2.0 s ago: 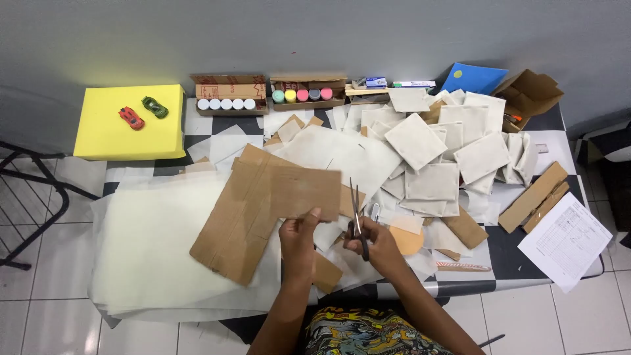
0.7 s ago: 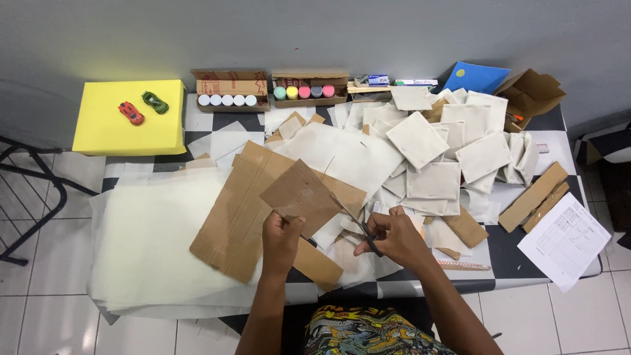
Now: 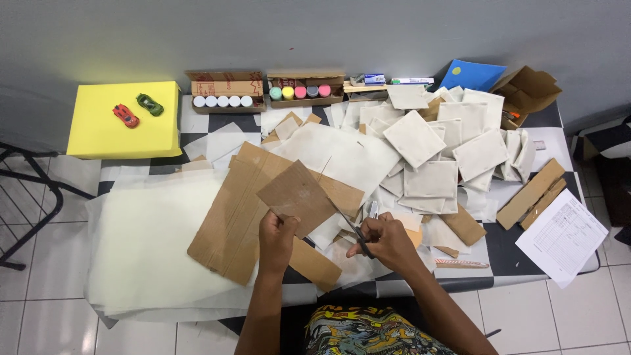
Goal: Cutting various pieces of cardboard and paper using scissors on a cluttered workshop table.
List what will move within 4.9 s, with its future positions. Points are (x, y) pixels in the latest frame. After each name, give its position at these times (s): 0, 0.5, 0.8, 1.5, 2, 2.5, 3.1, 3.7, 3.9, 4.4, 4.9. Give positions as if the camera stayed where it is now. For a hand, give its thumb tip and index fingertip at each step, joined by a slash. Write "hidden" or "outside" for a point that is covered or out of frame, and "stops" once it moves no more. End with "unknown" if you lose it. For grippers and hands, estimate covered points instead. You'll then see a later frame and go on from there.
small cardboard rectangle: (298, 197) (297, 198) (295, 199) (298, 202) (304, 206) (311, 209) (316, 216) (322, 220) (321, 221) (320, 216) (300, 194)
black-handled scissors: (353, 227) (352, 228) (350, 231) (347, 233) (347, 232) (351, 232) (352, 236) (354, 236) (354, 233) (366, 217) (386, 199)
left hand: (297, 220)/(294, 219) (296, 219)/(294, 218) (309, 211)/(303, 213) (313, 211)/(306, 213) (320, 215)/(316, 217) (324, 222)/(321, 220) (330, 227)/(324, 223) (335, 238)/(332, 224) (333, 237)/(334, 225) (331, 229)/(330, 227) (310, 201)/(303, 192)
right hand: (346, 254)/(364, 245) (347, 253)/(365, 246) (344, 257)/(362, 249) (341, 258)/(359, 251) (340, 257)/(357, 251) (342, 253)/(359, 250) (338, 255)/(356, 251) (338, 254)/(358, 248) (341, 248)/(360, 245) (345, 232)/(363, 234) (377, 218)/(393, 217)

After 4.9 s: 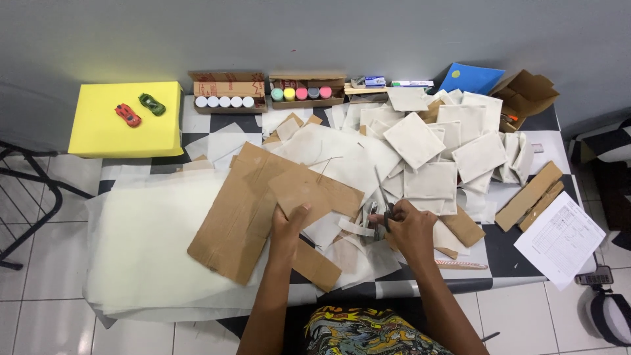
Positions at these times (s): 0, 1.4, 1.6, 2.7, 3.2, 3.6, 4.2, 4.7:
small cardboard rectangle: (300, 195) (355, 228) (354, 227) (317, 188) (233, 205) (218, 204) (251, 214) (262, 217)
black-handled scissors: (385, 200) (329, 198) (323, 196) (404, 202) stops
large notched white sheet: (334, 156) (334, 156) (334, 156) (338, 151) (354, 135) (458, 150) (512, 153) (493, 179)
left hand: (310, 202)/(303, 193) (356, 230)/(354, 223) (355, 227)/(352, 221) (318, 189)/(318, 191) (225, 210)/(229, 202) (213, 214)/(213, 204) (248, 223)/(249, 214) (260, 221)/(257, 212)
right hand: (376, 219)/(392, 218) (357, 227)/(375, 210) (355, 226)/(364, 212) (374, 176)/(387, 151) (449, 137)/(453, 135) (550, 150)/(561, 153) (559, 178)/(557, 161) (559, 221)/(537, 191)

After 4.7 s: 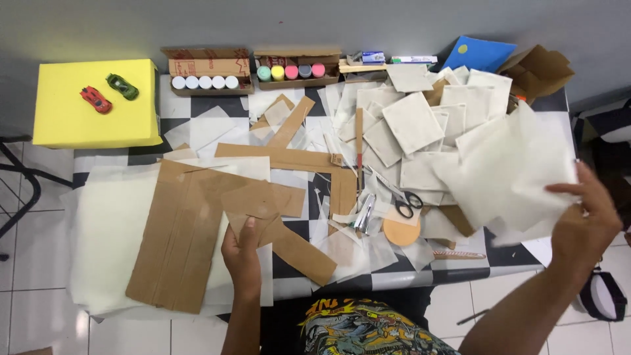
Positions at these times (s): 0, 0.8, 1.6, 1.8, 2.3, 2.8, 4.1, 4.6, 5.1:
small cardboard rectangle: (253, 214) (279, 220) (280, 217) (281, 216) (282, 216) (279, 215) (280, 215) (278, 215) (273, 215)
large notched white sheet: (508, 173) (412, 172) (384, 199) (362, 200) (338, 198) (338, 198) (338, 198) (338, 198) (326, 201)
translucent white paper scrap: hidden hidden hidden (343, 101) (347, 95) (334, 111) hidden hidden hidden
translucent white paper strip: hidden hidden hidden hidden (378, 91) (378, 91) (382, 81) (416, 191) (411, 292)
left hand: (251, 220)/(248, 208) (278, 221)/(272, 220) (275, 222)/(273, 214) (275, 221)/(274, 215) (276, 221)/(274, 218) (275, 218)/(274, 216) (277, 220)/(273, 211) (276, 221)/(272, 213) (270, 220)/(267, 221)
right hand: (574, 218)/(553, 185) (357, 208)/(357, 201) (437, 190)/(445, 170) (409, 184)/(398, 172) (340, 125)/(330, 104) (361, 102)/(358, 94) (385, 95)/(387, 95) (429, 184)/(425, 174) (329, 244)/(351, 172)

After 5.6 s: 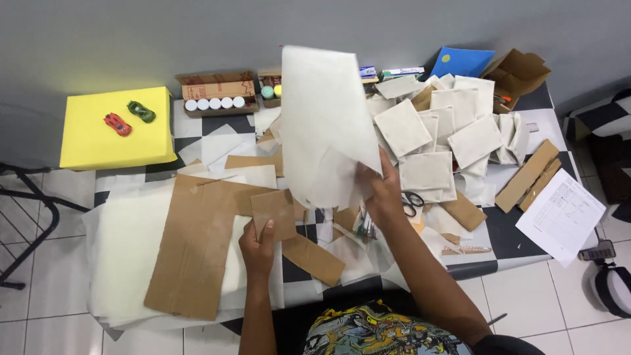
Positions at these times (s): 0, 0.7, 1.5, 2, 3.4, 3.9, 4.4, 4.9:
small cardboard rectangle: (273, 215) (270, 213) (272, 214) (273, 213) (308, 215) (292, 198) (280, 205) (286, 211)
large notched white sheet: (327, 126) (302, 141) (302, 141) (302, 141) (302, 141) (302, 141) (297, 139) (327, 135)
orange round cutout: (416, 225) (398, 228) (428, 227) (441, 274) hidden hidden hidden hidden
left hand: (271, 221)/(271, 219) (268, 220)/(269, 218) (271, 220)/(269, 220) (272, 222)/(267, 214) (303, 222)/(300, 222) (295, 209)/(294, 207) (281, 217)/(281, 210) (287, 219)/(285, 196)
right hand: (362, 167)/(370, 140) (391, 237)/(406, 216) (437, 222)/(433, 214) (466, 242)/(433, 246) (319, 222)/(313, 198) (338, 176)/(345, 149) (347, 128)/(341, 111) (377, 98)/(360, 68)

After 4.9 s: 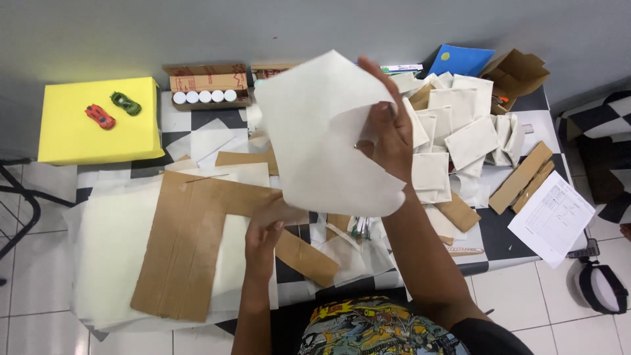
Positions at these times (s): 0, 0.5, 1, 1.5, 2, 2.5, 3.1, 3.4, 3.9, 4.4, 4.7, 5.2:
small cardboard rectangle: (281, 212) (276, 210) (290, 231) (328, 223) (317, 181) (320, 188) (325, 183) (323, 179) (299, 192) (315, 163) (376, 114) (332, 225)
large notched white sheet: (325, 136) (272, 140) (277, 154) (277, 154) (277, 154) (275, 155) (278, 159) (265, 174) (261, 187) (280, 184) (309, 143) (310, 147)
green and silver stapler: (359, 228) (361, 222) (362, 220) (362, 211) (347, 181) (351, 182) (353, 179) (352, 177) (316, 187) (339, 164) (402, 119) (364, 213)
left hand: (282, 220)/(279, 196) (244, 228)/(257, 203) (283, 243)/(287, 232) (331, 246)/(329, 231) (316, 211)/(306, 210) (212, 214)/(205, 217) (248, 211)/(210, 208) (219, 235)/(168, 228) (216, 251)/(202, 249) (243, 259)/(233, 243) (295, 230)/(288, 215) (303, 241)/(295, 219)
right hand: (381, 100)/(362, 65) (301, 213)/(276, 189) (376, 225)/(348, 219) (361, 217)/(359, 204) (319, 183)/(327, 182) (328, 188)/(329, 192) (336, 189)/(337, 188) (334, 186)/(336, 188) (320, 199)/(314, 186) (347, 171)/(333, 165) (393, 121)/(398, 122) (346, 224)/(353, 220)

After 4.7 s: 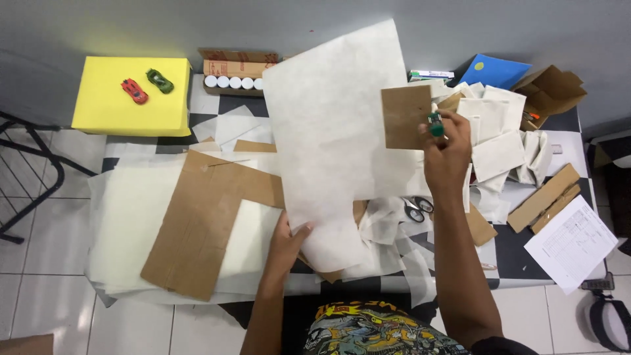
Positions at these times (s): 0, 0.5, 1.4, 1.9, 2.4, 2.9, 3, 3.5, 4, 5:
small cardboard rectangle: (407, 117) (347, 223) (331, 239) (352, 224) (388, 199) (363, 218) (354, 225) (365, 201) (445, 153) (443, 171)
large notched white sheet: (335, 138) (335, 143) (333, 138) (322, 151) (289, 178) (296, 176) (301, 185) (305, 229) (366, 120) (366, 153)
green and silver stapler: (435, 123) (381, 215) (361, 231) (388, 217) (423, 208) (397, 218) (389, 219) (401, 197) (488, 182) (482, 193)
left hand: (311, 223)/(305, 208) (318, 235)/(312, 213) (319, 234)/(312, 217) (264, 233)/(252, 218) (230, 210)/(200, 198) (263, 186)/(256, 168) (264, 201)/(266, 172) (247, 241)/(264, 206) (294, 96)/(294, 24) (345, 213)/(337, 188)
right hand: (423, 125)/(428, 127) (362, 224)/(368, 221) (345, 242)/(351, 237) (371, 223)/(373, 215) (405, 210)/(407, 214) (380, 221)/(381, 223) (372, 225)/(378, 226) (382, 204)/(386, 202) (460, 171)/(469, 175) (459, 185)/(463, 185)

